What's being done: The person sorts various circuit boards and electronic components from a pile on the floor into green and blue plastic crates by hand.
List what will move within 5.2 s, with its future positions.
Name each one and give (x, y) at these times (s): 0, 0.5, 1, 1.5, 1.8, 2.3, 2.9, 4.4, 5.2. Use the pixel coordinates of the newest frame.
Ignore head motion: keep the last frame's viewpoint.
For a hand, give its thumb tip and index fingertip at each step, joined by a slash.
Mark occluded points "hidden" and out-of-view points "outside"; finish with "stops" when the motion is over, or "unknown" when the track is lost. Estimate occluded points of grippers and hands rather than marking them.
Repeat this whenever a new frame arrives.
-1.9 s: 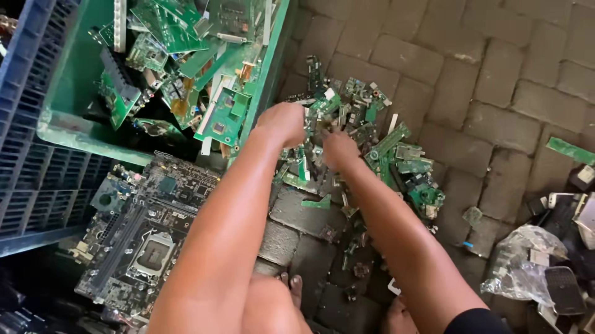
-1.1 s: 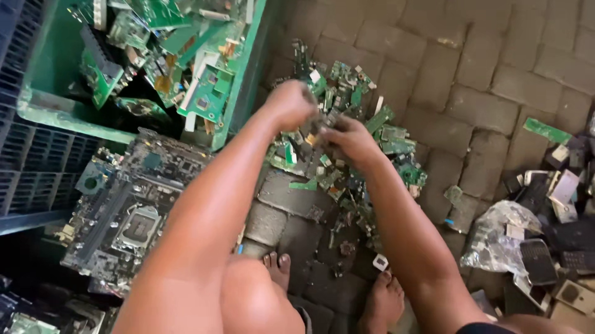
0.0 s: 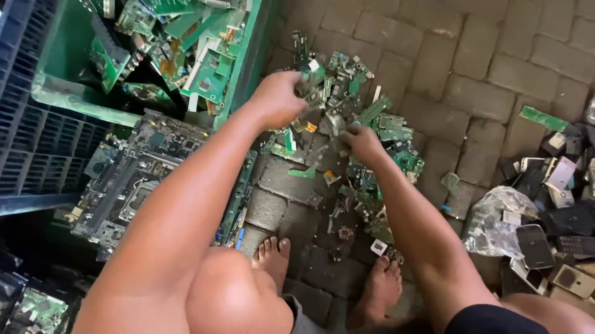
bunch of small phone circuit boards: (304, 86) (298, 84) (294, 81) (295, 82) (292, 77) (293, 81) (298, 81) (272, 83) (236, 55)
left hand: (299, 103)/(301, 95) (297, 104)/(297, 82) (293, 105)/(294, 86) (295, 103)/(298, 85) (291, 101)/(293, 84) (289, 106)/(291, 91) (294, 106)/(293, 95) (275, 73)/(275, 67) (242, 82)/(243, 49)
right hand: (338, 136)/(340, 130) (337, 175)/(330, 166) (330, 173)/(327, 169) (353, 210)/(330, 194) (336, 172)/(334, 148) (345, 226)/(329, 210) (321, 216)/(308, 210) (280, 93)/(288, 79) (273, 71)/(270, 25)

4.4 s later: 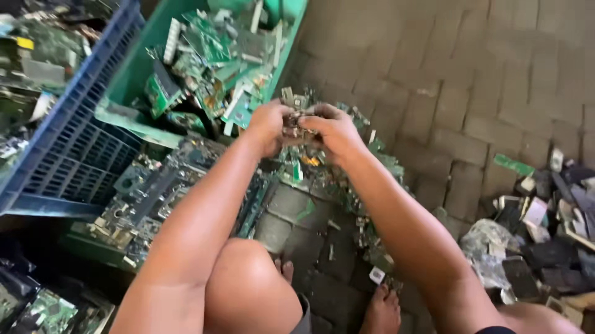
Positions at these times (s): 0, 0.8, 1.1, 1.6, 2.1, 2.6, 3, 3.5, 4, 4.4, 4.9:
bunch of small phone circuit boards: (294, 116) (271, 94) (266, 94) (270, 106) (277, 103) (285, 99) (283, 104) (290, 109) (278, 105) (270, 105) (267, 106)
small brown square circuit piece: (312, 235) (312, 235) (312, 235) (312, 235) (312, 235) (312, 235) (312, 235) (312, 235) (312, 235) (307, 193) (298, 122)
left hand: (295, 110)/(295, 106) (272, 113)/(275, 91) (275, 110)/(272, 90) (268, 108)/(267, 101) (292, 123)/(279, 105) (295, 113)/(289, 99) (291, 113)/(285, 107) (313, 130)/(285, 115) (294, 119)/(274, 105) (283, 118)/(274, 108) (275, 112)/(265, 104)
right hand: (301, 122)/(307, 113) (298, 106)/(298, 75) (301, 104)/(302, 90) (301, 122)/(305, 108) (314, 122)/(318, 117) (305, 128)/(312, 120) (311, 124)/(326, 109) (312, 127)/(322, 117) (307, 193)/(307, 196) (309, 219)/(309, 220) (305, 134)/(310, 110)

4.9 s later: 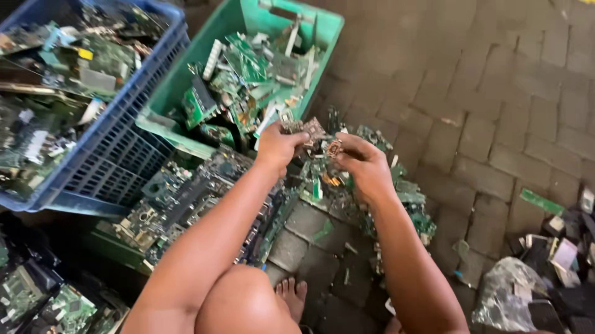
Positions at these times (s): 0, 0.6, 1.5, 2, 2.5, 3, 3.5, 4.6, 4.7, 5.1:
bunch of small phone circuit boards: (299, 128) (269, 121) (234, 92) hidden hidden hidden hidden hidden hidden hidden
small brown square circuit piece: (334, 148) (288, 125) hidden hidden hidden hidden hidden hidden hidden hidden
green circuit board with dark connectors: hidden hidden hidden hidden hidden hidden hidden (396, 189) (383, 186) (363, 177)
left hand: (307, 135)/(298, 127) (286, 127)/(277, 119) (222, 94)/(220, 92) (210, 104)/(206, 97) (336, 164)/(326, 153) (379, 218)/(375, 216) (372, 235)/(374, 223) (362, 201)/(355, 205) (360, 190)/(360, 194) (352, 171)/(363, 165)
right hand: (336, 158)/(342, 136) (299, 124)/(298, 116) (249, 99)/(251, 82) (350, 134)/(352, 124) (439, 231)/(443, 236) (423, 227)/(429, 224) (395, 220)/(410, 213) (399, 208)/(402, 202) (390, 201)/(396, 186) (368, 191)/(370, 166)

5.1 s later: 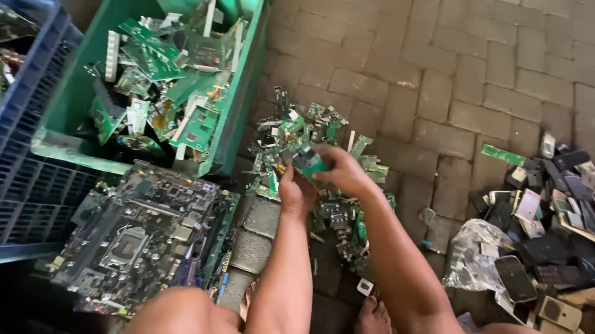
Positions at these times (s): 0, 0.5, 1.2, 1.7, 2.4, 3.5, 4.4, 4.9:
green circuit board with dark connectors: (308, 161) (282, 143) (132, 89) (117, 92) stops
green circuit board with silver shield: hidden hidden hidden hidden hidden (296, 214) (274, 154) (248, 144)
square green circuit board: hidden hidden hidden hidden hidden hidden (290, 120) (264, 143)
left hand: (291, 158)/(303, 149) (263, 144)/(279, 136) (262, 270)/(260, 271) (310, 224)/(311, 222) (323, 264)/(324, 228) (303, 220)/(293, 209) (262, 150)/(275, 151) (267, 151)/(260, 146)
right hand: (311, 178)/(311, 148) (289, 151)/(296, 138) (118, 86)/(144, 73) (191, 70)/(182, 62) (328, 188)/(341, 162) (352, 178)/(369, 149) (291, 139)/(301, 124) (270, 169)/(273, 136)

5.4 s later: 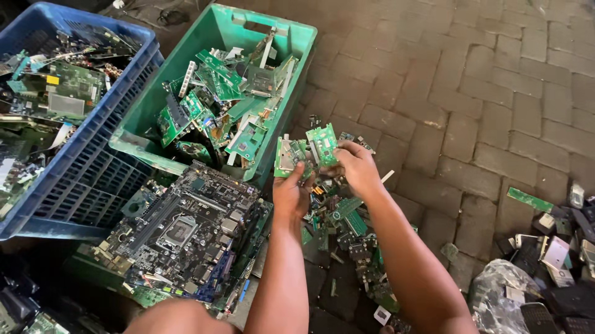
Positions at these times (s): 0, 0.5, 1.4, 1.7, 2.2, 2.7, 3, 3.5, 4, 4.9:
green circuit board with silver shield: (291, 158) (281, 155) (271, 150) (267, 148) (202, 89) hidden hidden hidden hidden hidden
square green circuit board: (323, 146) (310, 148) (300, 143) (289, 142) (225, 86) hidden hidden hidden hidden hidden
bunch of long green circuit boards: hidden hidden hidden hidden hidden hidden hidden (349, 183) (355, 188) (309, 189)
left hand: (303, 165)/(294, 160) (304, 158)/(291, 152) (268, 163)/(281, 153) (270, 152)/(273, 157) (211, 97)/(202, 108) (236, 118)/(232, 109) (328, 183)/(325, 184) (317, 232)/(311, 225) (336, 221)/(330, 214) (321, 198)/(310, 202)
right hand: (333, 151)/(331, 148) (312, 157)/(314, 153) (297, 158)/(304, 149) (285, 156)/(291, 148) (227, 94)/(238, 92) (335, 146)/(339, 140) (373, 207)/(370, 195) (352, 208)/(359, 206) (350, 204)/(356, 200) (323, 204)/(326, 198)

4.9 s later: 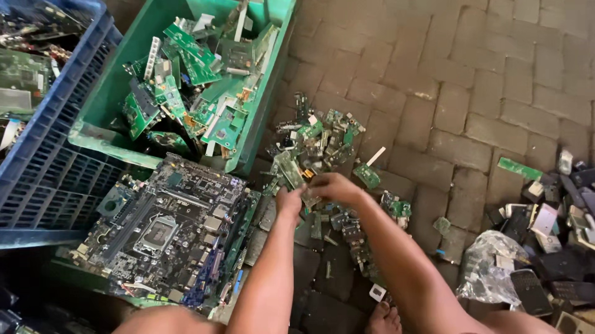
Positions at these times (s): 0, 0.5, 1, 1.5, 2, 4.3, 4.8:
bunch of long green circuit boards: (294, 176) (294, 185) (292, 171) (296, 165) (300, 144) (155, 79) (158, 75)
left hand: (307, 185)/(296, 189) (308, 197)/(297, 198) (309, 187)/(299, 187) (307, 174)/(299, 172) (305, 168)/(290, 157) (153, 108)/(140, 99) (162, 104)/(148, 95)
right hand: (309, 193)/(311, 185) (342, 176)/(334, 159) (324, 155)/(334, 150) (312, 147)/(317, 146) (319, 130)/(315, 132) unknown

